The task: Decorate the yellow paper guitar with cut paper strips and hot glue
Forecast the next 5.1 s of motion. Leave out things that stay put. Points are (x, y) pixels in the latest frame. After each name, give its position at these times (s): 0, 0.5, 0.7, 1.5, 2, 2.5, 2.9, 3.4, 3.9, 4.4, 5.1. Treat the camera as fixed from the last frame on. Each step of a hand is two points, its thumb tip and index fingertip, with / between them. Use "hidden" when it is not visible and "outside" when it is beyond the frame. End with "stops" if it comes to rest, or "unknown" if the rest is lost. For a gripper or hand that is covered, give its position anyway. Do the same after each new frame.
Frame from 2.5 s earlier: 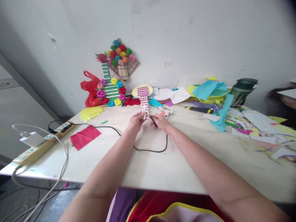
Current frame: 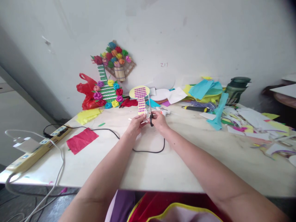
black-handled scissors: (151, 112) (151, 112) (152, 112) (153, 112) (151, 113) (151, 112) (152, 112) (150, 113) (149, 114) (150, 113) (148, 119)
white paper strip: (147, 116) (147, 116) (147, 115) (147, 117) (144, 116) (145, 119) (146, 118) (144, 118) (145, 118) (141, 115) (139, 114)
left hand: (147, 115)/(147, 115) (147, 116)/(147, 115) (144, 115)/(143, 114) (139, 113)/(139, 115) (143, 113)/(142, 117) (145, 114)/(144, 118) (145, 115)/(145, 115) (143, 114)/(143, 116) (145, 116)/(144, 117) (141, 115)/(140, 115) (139, 116)/(139, 116)

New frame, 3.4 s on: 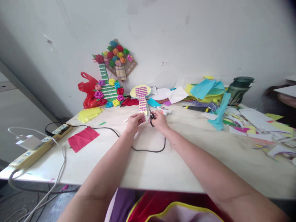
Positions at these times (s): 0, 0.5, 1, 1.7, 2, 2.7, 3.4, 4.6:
black-handled scissors: (151, 112) (150, 113) (151, 113) (149, 118) stops
white paper strip: (145, 117) (145, 117) (142, 114) (140, 114) stops

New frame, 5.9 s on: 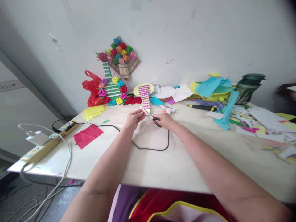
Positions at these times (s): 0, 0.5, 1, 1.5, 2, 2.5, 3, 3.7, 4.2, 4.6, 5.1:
black-handled scissors: (151, 115) (151, 116) (151, 116) (151, 116) (152, 115) (152, 115) (155, 112) stops
white paper strip: (144, 110) (146, 111) (146, 111) (147, 112) (149, 113) (149, 113) (150, 116) (151, 113) (150, 115) (150, 116) (149, 117)
left hand: (143, 113)/(144, 110) (145, 114)/(145, 111) (146, 113)/(146, 111) (146, 114)/(147, 111) (149, 114)/(149, 112) (149, 114)/(148, 112) (149, 115)/(147, 114) (147, 111)/(148, 113) (148, 113)/(150, 112) (147, 112)/(146, 114) (147, 111)/(144, 115)
right hand: (152, 122)/(154, 123) (150, 123)/(154, 123) (151, 121)/(154, 121) (151, 122)/(153, 121) (152, 121)/(154, 118) (152, 120)/(154, 119) (152, 117)/(153, 113) stops

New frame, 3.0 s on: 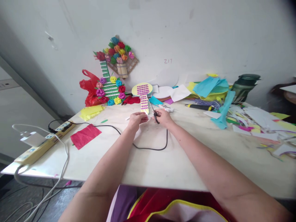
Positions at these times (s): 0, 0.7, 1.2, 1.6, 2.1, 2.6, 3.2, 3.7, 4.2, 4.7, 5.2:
black-handled scissors: (154, 112) (153, 111) (152, 111) (154, 110) (153, 110) (154, 109) (152, 110) (148, 115) stops
white paper strip: (149, 115) (150, 113) (149, 115) (149, 116) (148, 117) (149, 116) (147, 114) (139, 109) stops
left hand: (147, 115)/(146, 114) (146, 111)/(146, 113) (147, 112)/(149, 112) (146, 111)/(145, 114) (146, 111)/(143, 115) (146, 113)/(146, 113) (145, 113)/(144, 113) (140, 111)/(139, 111) (138, 112)/(137, 112) stops
right hand: (151, 117)/(151, 113) (149, 118)/(150, 112) (152, 118)/(149, 112) (150, 116)/(151, 112) (148, 118)/(150, 112) (149, 115)/(152, 110) (148, 115)/(149, 112) (147, 121)/(148, 118) stops

